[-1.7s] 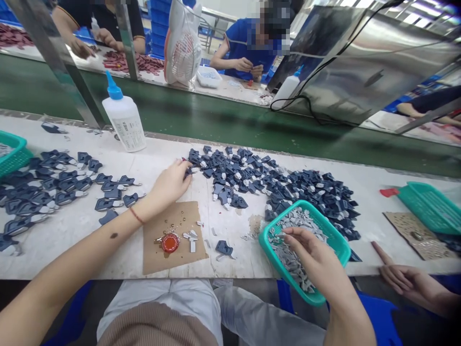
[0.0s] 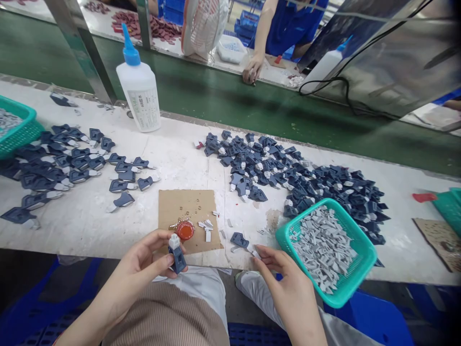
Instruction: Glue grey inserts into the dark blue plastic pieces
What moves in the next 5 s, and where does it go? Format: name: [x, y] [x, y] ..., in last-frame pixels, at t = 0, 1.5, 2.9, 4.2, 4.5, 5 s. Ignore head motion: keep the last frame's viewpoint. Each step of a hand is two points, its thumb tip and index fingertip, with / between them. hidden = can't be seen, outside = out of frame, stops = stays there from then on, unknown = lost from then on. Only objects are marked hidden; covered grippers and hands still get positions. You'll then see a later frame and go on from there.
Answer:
dark blue plastic piece: [176, 255] [170, 255] [173, 259] [158, 247] [160, 245] [172, 243]
small grey insert: [255, 253] [248, 259] [249, 262] [184, 229] [184, 229] [183, 242]
left hand: [177, 248]/[179, 243] [170, 249]/[169, 246] [174, 253]/[170, 250] [158, 245]/[158, 241] [162, 244]/[160, 239] [174, 246]/[168, 239]
right hand: [257, 255]/[254, 248] [249, 259]/[248, 260] [257, 266]/[249, 264] [192, 227]/[186, 236] [190, 228]/[184, 234] [181, 247]/[188, 244]

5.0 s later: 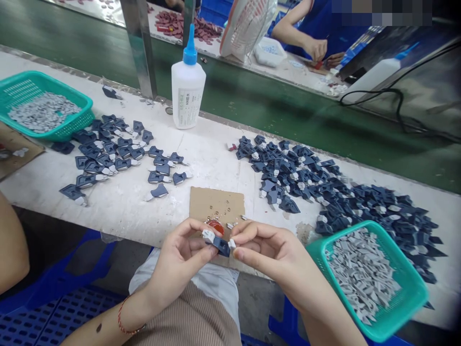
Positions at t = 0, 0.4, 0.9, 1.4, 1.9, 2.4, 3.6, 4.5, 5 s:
dark blue plastic piece: [218, 243] [220, 248] [226, 258] [212, 238] [175, 198] [178, 199] hidden [177, 196] [177, 196]
small grey insert: [231, 244] [229, 251] [234, 267] hidden hidden hidden hidden hidden hidden
dark blue plastic piece: hidden hidden hidden hidden hidden hidden [282, 198] [265, 199] [265, 203]
left hand: [221, 246]/[212, 238] [224, 250]/[218, 243] [231, 264]/[232, 250] [219, 237]/[215, 215] [183, 204]/[178, 191] [187, 201]/[184, 192] [284, 201]/[285, 189] [265, 201]/[261, 194] [270, 209]/[261, 195]
right hand: [232, 249]/[235, 247] [230, 252]/[232, 256] [230, 270]/[245, 266] [294, 270]/[288, 261] [329, 247]/[325, 245] [328, 247]/[329, 247] [348, 263]/[345, 258] [303, 285]/[291, 274] [303, 282]/[292, 270]

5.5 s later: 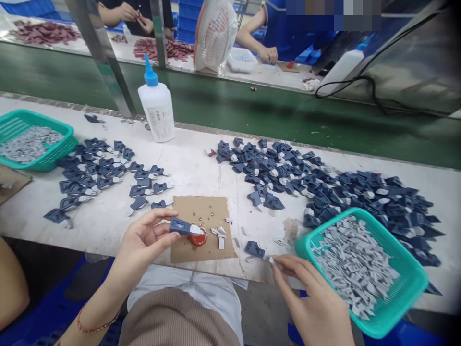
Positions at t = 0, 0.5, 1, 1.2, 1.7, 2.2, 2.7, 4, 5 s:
dark blue plastic piece: [184, 228] [162, 243] [168, 254] [173, 254] [191, 255] [192, 264] [192, 267] [212, 275] [215, 281]
small grey insert: [272, 260] [196, 236] [196, 235] [196, 235] [203, 243] [196, 259] [199, 263] hidden hidden
left hand: [180, 227]/[177, 215] [163, 234]/[166, 228] [172, 236]/[171, 243] [175, 236]/[177, 243] [191, 240]/[196, 238] [194, 243]/[198, 248] [199, 246]/[202, 249] [208, 255]/[215, 254] [214, 268]/[224, 259]
right hand: [276, 265]/[273, 261] [202, 237]/[196, 238] [200, 237]/[196, 242] [200, 237]/[196, 243] [205, 243]/[201, 240] [205, 258]/[193, 260] [209, 259]/[197, 268] [217, 276]/[214, 256] [212, 256]/[216, 256]

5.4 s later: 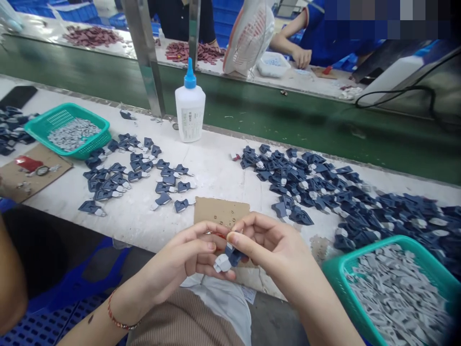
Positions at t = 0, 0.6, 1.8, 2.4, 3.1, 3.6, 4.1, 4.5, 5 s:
dark blue plastic piece: [230, 256] [209, 233] [206, 238] [196, 244] [177, 240] [170, 242] [167, 238] stops
left hand: [220, 243]/[230, 237] [191, 221]/[204, 216] [182, 231]/[195, 225] [179, 235]/[187, 225] [142, 223]/[145, 219] [118, 226]/[122, 224] [162, 224]/[156, 218] [232, 176]/[233, 170] [241, 160]/[238, 155]
right hand: [226, 229]/[231, 233] [198, 207]/[207, 219] [201, 217]/[201, 231] [193, 224]/[193, 238] [173, 229]/[178, 225] [166, 233]/[169, 230] [172, 243]/[175, 224] [396, 309]/[378, 296] [365, 281]/[350, 279]

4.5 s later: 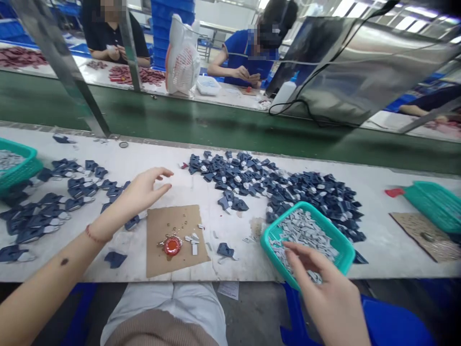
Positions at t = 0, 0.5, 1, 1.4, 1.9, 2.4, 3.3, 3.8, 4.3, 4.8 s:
dark blue plastic piece: hidden hidden [197, 163] [193, 163] [167, 205] [134, 241] [142, 247] [152, 249] [151, 252] [150, 260]
small grey insert: hidden hidden [272, 242] [230, 232] [227, 228] [186, 240] [167, 243] [161, 247] [158, 254] [161, 262]
left hand: [171, 181]/[174, 176] [186, 166]/[184, 162] [198, 167]/[200, 159] [195, 171]/[192, 163] [175, 212]/[180, 200] [142, 244]/[143, 237] [147, 249]/[152, 243] [157, 252]/[162, 246] [159, 255]/[163, 251] [160, 262]/[164, 253]
right hand: [288, 252]/[283, 247] [281, 240]/[276, 242] [273, 242]/[277, 242] [234, 231]/[232, 237] [231, 231]/[227, 230] [191, 239]/[188, 240] [171, 241]/[167, 250] [159, 247]/[162, 246] [156, 256]/[159, 255] [155, 252]/[159, 245]

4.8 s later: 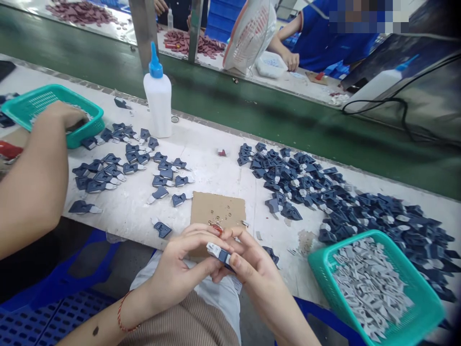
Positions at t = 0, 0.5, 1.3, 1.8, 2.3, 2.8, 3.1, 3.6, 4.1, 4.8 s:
dark blue plastic piece: [220, 255] [216, 250] [146, 192] [144, 195] stops
dark blue plastic piece: [273, 206] [273, 206] [273, 206] [273, 206] [270, 205] [261, 204] [252, 206] [225, 213] [202, 216] [198, 225]
left hand: [221, 257]/[231, 250] [234, 269]/[228, 255] [154, 195]/[154, 182] [263, 208]/[267, 206] [274, 206]/[275, 210] [276, 212]/[275, 207] [272, 216]/[266, 206] [241, 219]/[233, 207] [218, 220]/[206, 208] [208, 225]/[205, 217]
right hand: [230, 250]/[222, 238] [227, 246]/[213, 235] [346, 268]/[332, 264] [338, 270]/[325, 265] [338, 268]/[325, 265] [337, 271]/[323, 265] [336, 269]/[326, 266] [348, 266]/[328, 265] [373, 266]/[362, 261] [324, 253]/[309, 244]

